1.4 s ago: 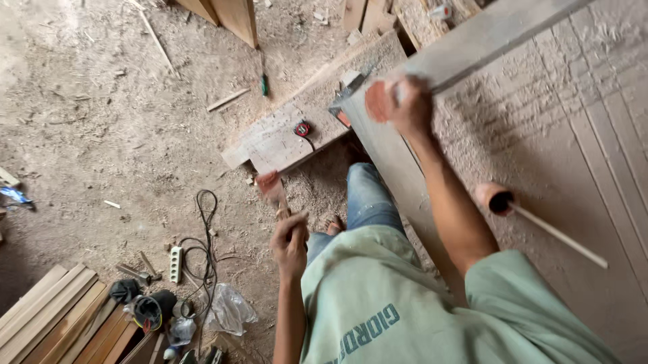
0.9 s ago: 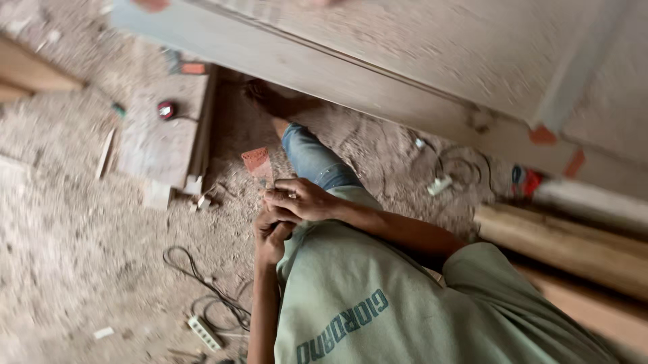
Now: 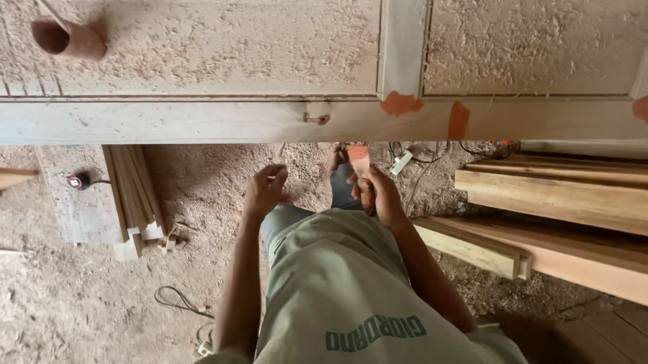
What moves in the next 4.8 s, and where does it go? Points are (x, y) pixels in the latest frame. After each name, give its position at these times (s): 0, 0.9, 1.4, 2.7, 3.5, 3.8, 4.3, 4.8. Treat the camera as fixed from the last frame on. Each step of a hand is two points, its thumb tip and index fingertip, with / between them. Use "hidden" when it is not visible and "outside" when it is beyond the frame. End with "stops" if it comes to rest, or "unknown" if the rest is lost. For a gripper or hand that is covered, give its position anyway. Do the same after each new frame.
putty knife with orange filler on its blade: (361, 172) (355, 153) (344, 179) (360, 144) (338, 128) (329, 128) stops
left hand: (282, 172)/(283, 168) (252, 118)/(265, 119) (257, 122)/(268, 125) (260, 121)/(268, 121) (260, 125)/(269, 126) (261, 125)/(270, 126) (262, 127)/(269, 128) (260, 122)/(268, 123)
right hand: (369, 169)/(351, 176) (351, 143)/(353, 139) (359, 172)/(333, 170) (335, 141)/(340, 126) (337, 132)/(340, 117) (322, 130)/(332, 111) (311, 128)/(328, 106) (324, 125)/(328, 113)

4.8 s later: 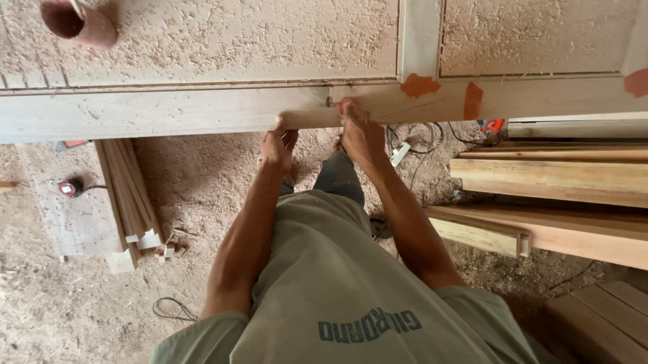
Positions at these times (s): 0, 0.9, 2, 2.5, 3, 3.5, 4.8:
putty knife with orange filler on its blade: (348, 110) (334, 110) (345, 105) (344, 110) (374, 93) (386, 97) (347, 97)
right hand: (345, 110)/(348, 98) (324, 116)/(337, 92) (336, 106)/(343, 83) (344, 124)/(342, 111) (354, 92)/(359, 96) (361, 86)/(356, 92) (332, 89)/(329, 95)

